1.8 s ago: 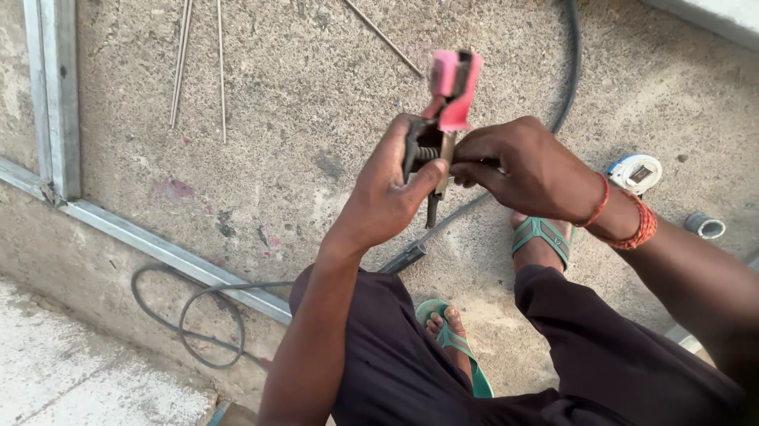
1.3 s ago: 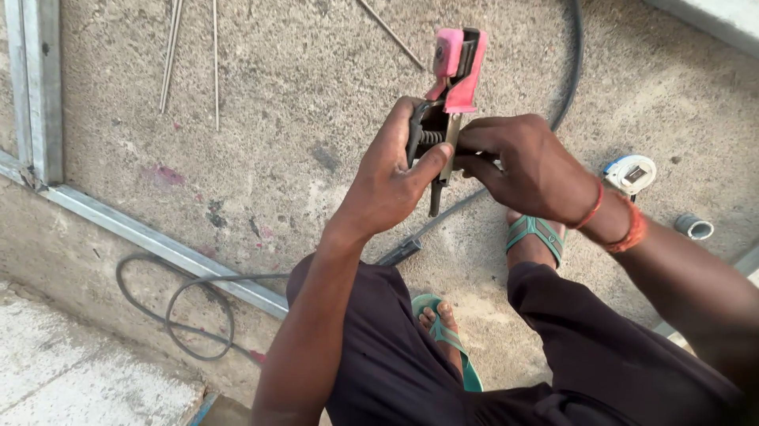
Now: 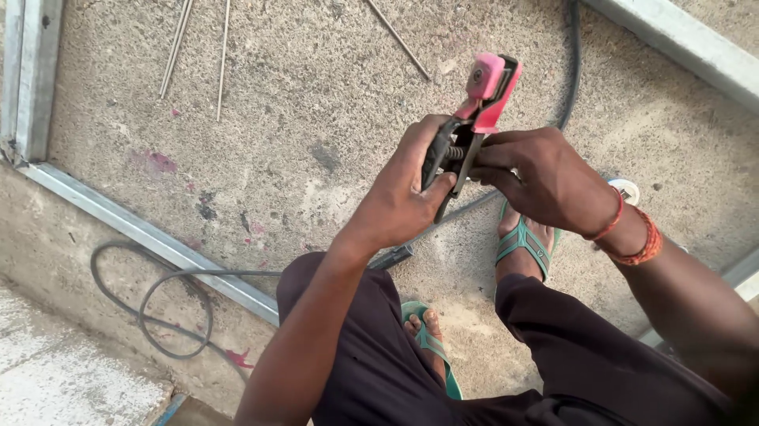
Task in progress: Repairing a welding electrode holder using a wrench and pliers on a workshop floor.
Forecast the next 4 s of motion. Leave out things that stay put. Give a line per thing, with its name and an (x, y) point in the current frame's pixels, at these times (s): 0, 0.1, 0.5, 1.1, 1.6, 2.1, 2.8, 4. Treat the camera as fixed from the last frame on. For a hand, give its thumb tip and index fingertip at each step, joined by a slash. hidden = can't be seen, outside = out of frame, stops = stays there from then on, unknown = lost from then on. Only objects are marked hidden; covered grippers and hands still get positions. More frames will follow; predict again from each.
pink-jawed welding electrode holder: (471, 128) (471, 131) (464, 123) (465, 123) (466, 114) (459, 112) (446, 108) (450, 104)
left hand: (455, 179)/(453, 122) (454, 177)/(452, 120) (455, 171)/(452, 119) (453, 166)/(449, 120) (457, 161)/(453, 117) (454, 158)/(449, 112) (449, 153)/(437, 114) (454, 165)/(435, 109)
right hand: (477, 176)/(467, 167) (479, 182)/(467, 171) (479, 175)/(470, 161) (478, 168)/(468, 153) (482, 161)/(474, 149) (478, 160)/(469, 143) (476, 152)/(465, 139) (476, 163)/(474, 158)

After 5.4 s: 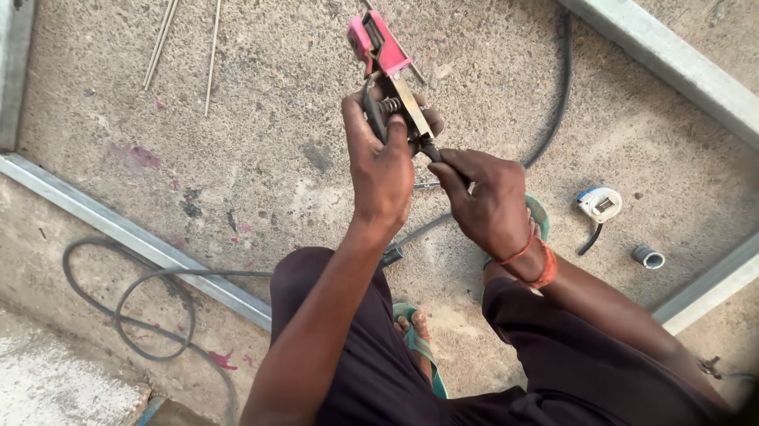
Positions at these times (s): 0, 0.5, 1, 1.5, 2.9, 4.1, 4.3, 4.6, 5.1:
pink-jawed welding electrode holder: (396, 88) (389, 105) (387, 94) (407, 105) (418, 98) (407, 99) (405, 98) (399, 84) (372, 105)
left hand: (401, 112)/(393, 91) (379, 100)/(397, 95) (393, 86)/(406, 97) (397, 92)/(418, 94) (423, 98)/(437, 110) (412, 98)/(418, 115) (416, 98)/(413, 124) (420, 87)/(426, 94) (387, 84)/(390, 90)
right hand: (437, 164)/(439, 153) (434, 170)/(423, 167) (430, 152)/(431, 159) (447, 156)/(446, 167) (452, 129)/(439, 141) (441, 133)/(438, 129) (443, 131)/(440, 126) (434, 146)/(439, 132) (408, 144)/(421, 152)

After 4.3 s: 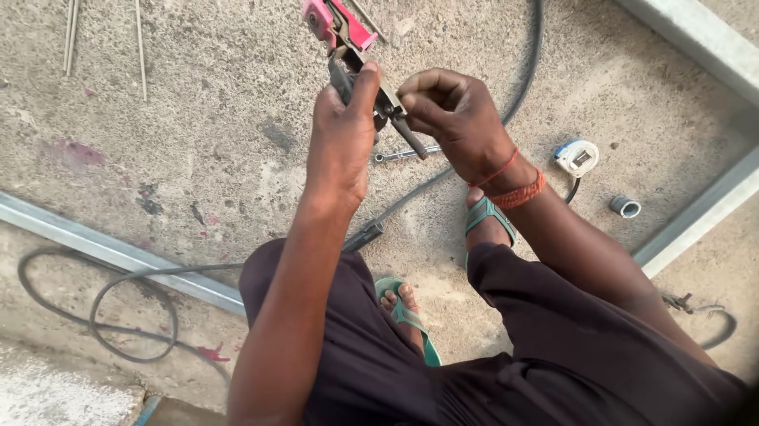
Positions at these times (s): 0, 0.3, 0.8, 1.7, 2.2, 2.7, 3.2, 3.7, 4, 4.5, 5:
pink-jawed welding electrode holder: (361, 69) (352, 53) (326, 80) (347, 78) (336, 77) (316, 86) (324, 71) (326, 81) (289, 50) (329, 69) (341, 63)
silver ring wrench: (425, 150) (425, 150) (425, 150) (425, 150) (425, 150) (425, 150) (425, 150) (424, 164) (453, 136) hidden hidden
small steel bolt: hidden hidden hidden hidden hidden hidden hidden hidden (364, 44) (387, 12) (401, 7)
left hand: (373, 69)/(374, 98) (374, 55)/(384, 63) (339, 54)/(344, 61) (359, 64)/(372, 54) (335, 71)/(367, 74) (300, 75)/(332, 74) (331, 81)/(342, 62) (313, 87)/(323, 48) (307, 79)/(286, 30) (354, 76)/(310, 34) (373, 88)/(339, 53)
right hand: (407, 103)/(404, 98) (398, 121)/(403, 104) (371, 121)/(387, 127) (395, 134)/(420, 138) (411, 110)/(407, 149) (393, 120)/(385, 144) (404, 120)/(408, 102) (436, 165)/(435, 156) (463, 151)/(459, 144) (492, 205)/(502, 209) (497, 155)/(507, 150)

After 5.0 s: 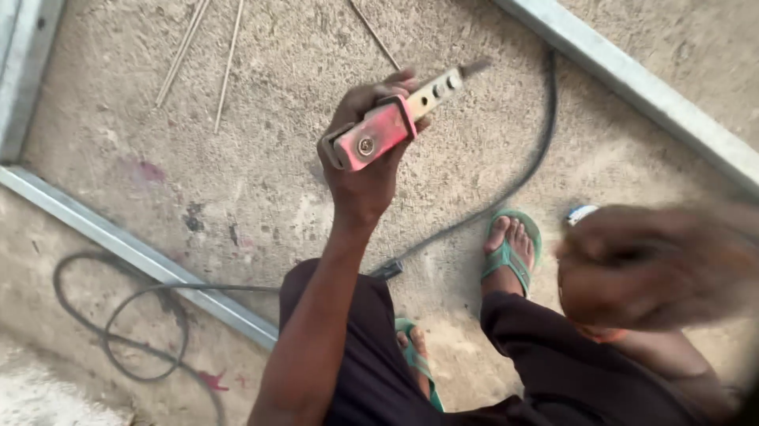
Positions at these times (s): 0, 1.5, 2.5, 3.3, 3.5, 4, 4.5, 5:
pink-jawed welding electrode holder: (403, 116) (373, 124) (390, 141) (396, 159) (398, 156) (396, 152) (383, 144) (392, 147)
left hand: (424, 135)/(403, 109) (381, 114)/(380, 113) (391, 123)/(400, 126) (405, 122)/(406, 152) (411, 123)/(405, 149) (414, 139)/(412, 144) (392, 126)/(394, 133) (404, 123)/(399, 131)
right hand: (517, 201)/(526, 199) (432, 148)/(437, 128) (453, 156)/(449, 181) (457, 207)/(465, 193) (461, 210)/(465, 198) (421, 197)/(428, 183) (416, 176)/(428, 185) (424, 176)/(432, 188)

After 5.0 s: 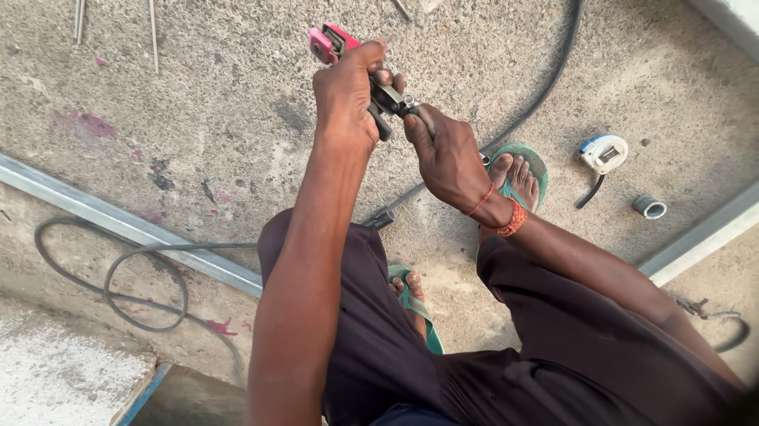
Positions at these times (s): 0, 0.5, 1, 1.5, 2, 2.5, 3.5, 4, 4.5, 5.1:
pink-jawed welding electrode holder: (365, 78) (384, 63) (387, 65) (390, 67) (386, 55) (381, 47) (434, 22) (445, 21) (455, 28) (450, 33)
left hand: (380, 42)/(374, 54) (389, 45)/(385, 40) (398, 47)/(367, 25) (402, 56)/(355, 36) (403, 52)/(374, 29) (409, 58)/(358, 14) (447, 81)/outside (455, 83)/outside (462, 85)/outside (454, 90)/outside
right hand: (407, 116)/(417, 130) (424, 100)/(436, 83) (425, 96)/(443, 87) (438, 88)/(444, 78) (429, 80)/(452, 69) (434, 83)/(446, 70) (476, 71)/(470, 56) (480, 69)/(476, 63) (483, 71)/(481, 65) (479, 78)/(477, 73)

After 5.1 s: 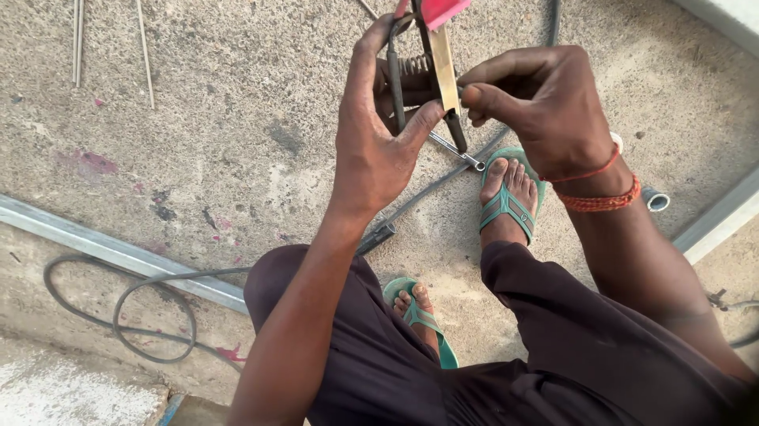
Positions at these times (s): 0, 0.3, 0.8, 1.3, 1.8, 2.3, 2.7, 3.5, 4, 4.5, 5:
pink-jawed welding electrode holder: (433, 53) (433, 56) (438, 56) (433, 56) (430, 56) (434, 57) (429, 57) (440, 68) (446, 63) (451, 65) (452, 52)
left hand: (443, 107)/(391, 18) (444, 108)/(392, 26) (446, 110)/(397, 29) (445, 108)/(397, 26) (441, 111)/(392, 30) (442, 109)/(393, 31) (437, 109)/(391, 34) (436, 86)/(418, 33) (440, 86)/(422, 32) stops

